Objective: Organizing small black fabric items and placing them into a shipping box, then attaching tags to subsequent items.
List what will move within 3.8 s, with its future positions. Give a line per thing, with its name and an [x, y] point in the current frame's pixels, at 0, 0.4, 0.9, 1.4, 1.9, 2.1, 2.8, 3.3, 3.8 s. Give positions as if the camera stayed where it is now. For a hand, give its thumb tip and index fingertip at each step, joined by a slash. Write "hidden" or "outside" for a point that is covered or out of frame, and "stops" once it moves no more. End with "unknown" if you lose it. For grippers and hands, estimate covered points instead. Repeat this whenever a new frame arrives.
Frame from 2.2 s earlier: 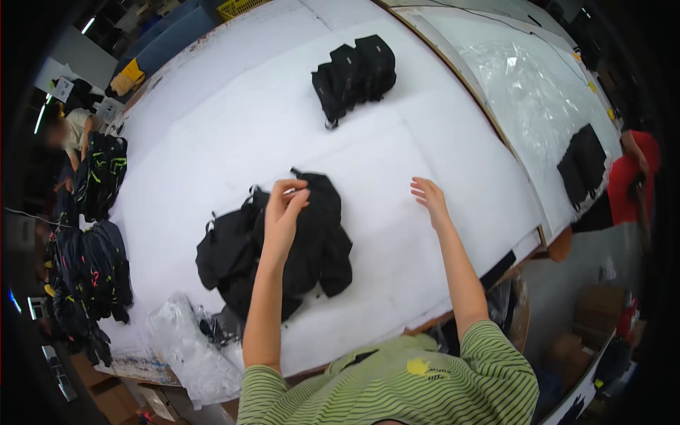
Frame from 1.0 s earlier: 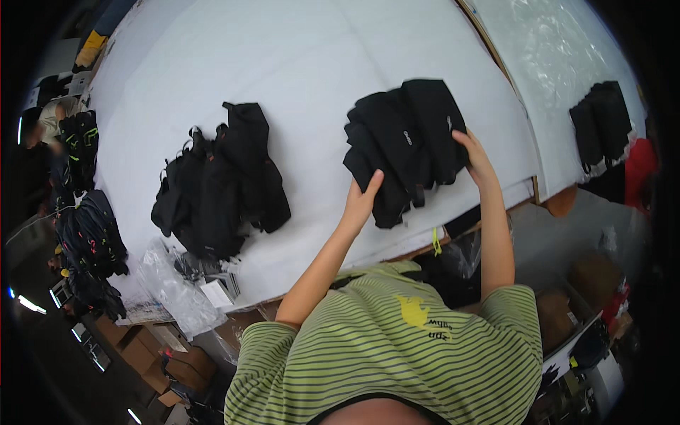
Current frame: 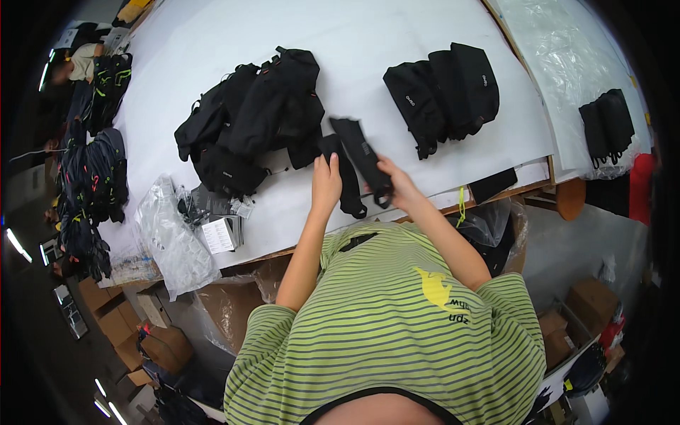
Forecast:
stack of black fabric pouches: [354, 165] [348, 189] [348, 193] [352, 197] [355, 187] [354, 187] [354, 192] [359, 186] [360, 187]
left hand: [334, 154]/[331, 154] [336, 175]/[315, 157] [347, 174]/[329, 153] [347, 173]/[340, 148] [370, 180]/[362, 154] [372, 177]/[360, 149] [371, 186]/[361, 155] [372, 188]/[379, 166] [337, 174]/[343, 179]
right hand: [380, 161]/[371, 153] [356, 180]/[357, 160] [356, 195]/[354, 167] [386, 173]/[393, 153] [380, 211]/[387, 202] [382, 212]/[387, 203] [414, 127]/[412, 91] [382, 197]/[379, 168] [376, 195]/[380, 166]

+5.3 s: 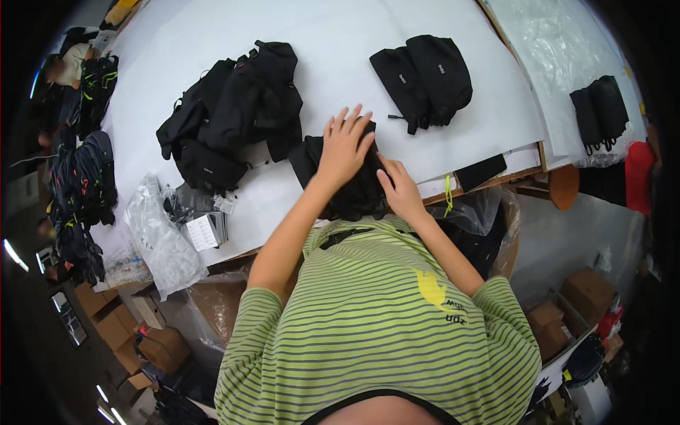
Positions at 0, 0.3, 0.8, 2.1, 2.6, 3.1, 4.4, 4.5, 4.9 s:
stack of black fabric pouches: [340, 173] [347, 175] [342, 168] [345, 164] [361, 164] [356, 167] [357, 159] stops
left hand: [371, 138]/[369, 115] [369, 133]/[365, 126] [381, 153]/[380, 129] [395, 160]/[393, 129] [396, 110]/[394, 104] [388, 117]/[387, 110] [403, 157]/[413, 128] [404, 156]/[414, 130] [407, 158]/[413, 135]
right hand: [377, 173]/[381, 155] [380, 183]/[392, 177] [397, 170]/[398, 148] [421, 94]/[435, 69] [407, 158]/[414, 143] [403, 168]/[413, 154] [406, 152]/[408, 132] [410, 153]/[408, 133] [433, 103]/[443, 90]

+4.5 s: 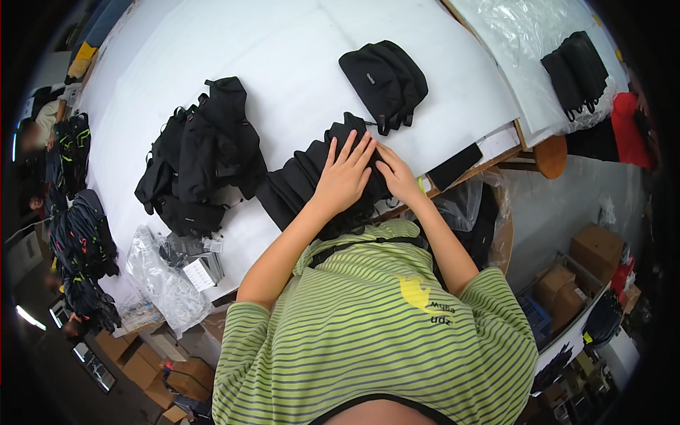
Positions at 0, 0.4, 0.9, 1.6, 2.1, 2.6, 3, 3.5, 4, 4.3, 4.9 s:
stack of black fabric pouches: [325, 181] [327, 180] [335, 177] [336, 179] [335, 176] [342, 173] [342, 171] [343, 173] [346, 186] [294, 237] [266, 328]
left hand: [370, 170]/[375, 141] [374, 170]/[375, 145] [368, 134]/[365, 109] [378, 124]/[379, 109] [385, 163]/[390, 127] [389, 133]/[393, 111] [331, 149]/[318, 127] [322, 199]/[294, 191] [324, 220]/[299, 201] [277, 281]/[257, 256] [277, 338]/[276, 336]
right hand: [377, 163]/[373, 142] [393, 106]/[400, 90] [399, 155]/[401, 142] [395, 161]/[399, 147] [412, 80]/[412, 64] [408, 142]/[402, 124] [395, 151]/[402, 127] [382, 166]/[392, 141] [378, 199]/[392, 168] [333, 250]/[349, 206] [266, 326]/[257, 309]

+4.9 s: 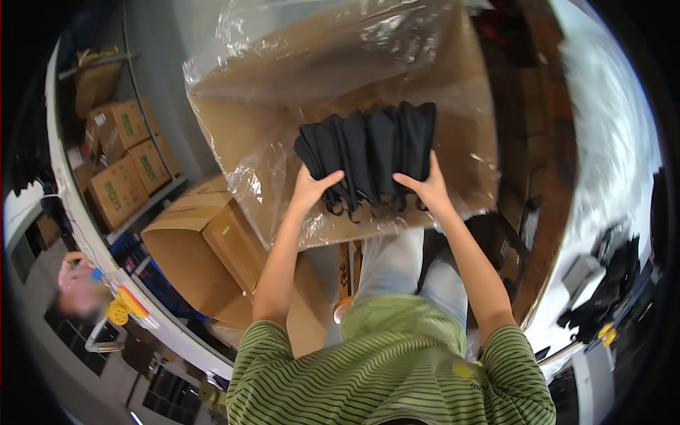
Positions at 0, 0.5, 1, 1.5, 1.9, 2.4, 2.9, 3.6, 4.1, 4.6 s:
stack of black fabric pouches: [369, 154] [335, 159] [336, 173] [331, 165] [338, 152] [335, 152] [335, 152] hidden hidden hidden
stack of white printed tags: [581, 278] [581, 278] [581, 278] [581, 278] [581, 278] [581, 278] [581, 278] [590, 292] [585, 274] [589, 289]
left hand: [342, 176]/[328, 155] [322, 169]/[310, 159] [327, 168]/[308, 160] [337, 159]/[328, 157] [327, 82]/[317, 73] [379, 222]/[378, 219] [478, 290]/[477, 276] [580, 273]/[592, 258] [572, 252]/[583, 217] [598, 226]/[602, 205]
right hand: [397, 180]/[420, 152] [354, 166]/[368, 141] [360, 166]/[367, 154] [364, 163]/[372, 148] [359, 162]/[371, 137] [394, 179]/[390, 175] [501, 289]/[494, 283] [514, 337]/[516, 334] [562, 275]/[563, 266] [569, 255]/[576, 257]

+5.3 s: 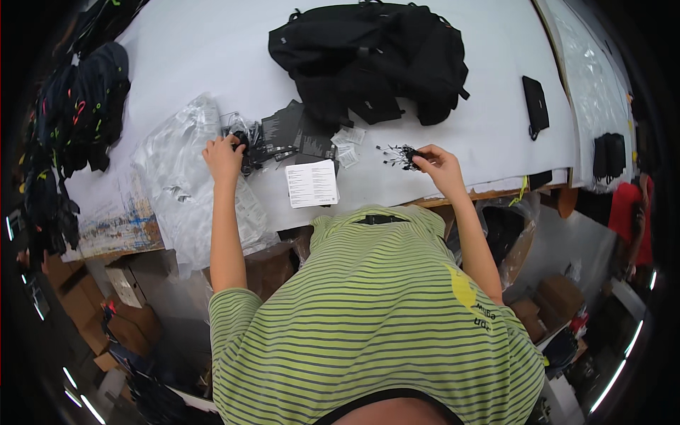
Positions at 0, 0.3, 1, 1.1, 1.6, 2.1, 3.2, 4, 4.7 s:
thick bundle of black tag strings: [240, 140] [228, 142] [306, 175] [334, 194] [349, 189] [343, 179] [360, 213] [393, 224] [387, 224]
left hand: [241, 147]/[234, 143] [222, 139]/[217, 139] [295, 165]/[281, 137] [324, 176]/[314, 146] [341, 193]/[336, 184] [326, 178]/[320, 178] [344, 214]/[343, 210] [327, 240]/[329, 243] [393, 229]/[385, 218]
right hand: [415, 159]/[418, 152] [434, 158]/[440, 143] [344, 189]/[337, 162] [332, 199]/[322, 173] [348, 200]/[342, 182] [340, 187]/[345, 185] [355, 219]/[364, 224] [390, 231]/[400, 235] [401, 233]/[398, 219]

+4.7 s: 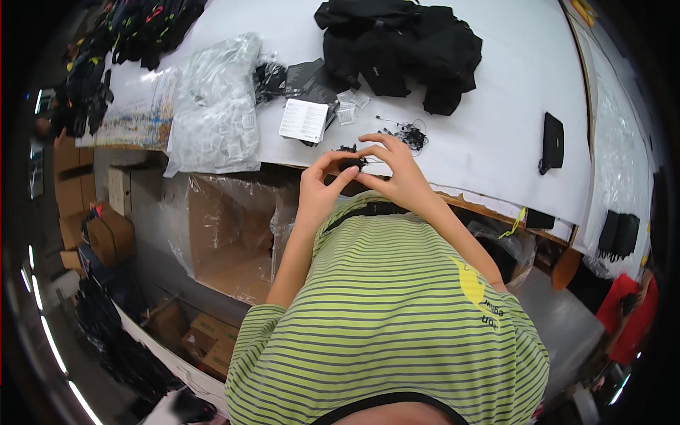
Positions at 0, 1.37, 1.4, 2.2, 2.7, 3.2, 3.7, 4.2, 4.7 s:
stack of white printed tags: [304, 120] [302, 122] [303, 122] [305, 121] [294, 119] [292, 126] [299, 125] [300, 129] [297, 132]
thick bundle of black tag strings: [352, 161] [393, 135] [394, 134] [403, 135] stops
single black tag string: hidden hidden hidden [456, 131] [521, 190] [519, 196] stops
left hand: [355, 168]/[352, 158] [303, 128]/[278, 112] [304, 128]/[278, 112] [299, 125]/[285, 113] [292, 116]/[279, 104] [293, 124]/[278, 113] [301, 123]/[287, 112] [302, 131]/[291, 119] [300, 131]/[290, 120]
right hand: [362, 174]/[364, 161] [391, 132]/[394, 128] [389, 132]/[392, 129] [462, 130]/[461, 129] [528, 216]/[527, 219] [534, 216]/[533, 218] stops

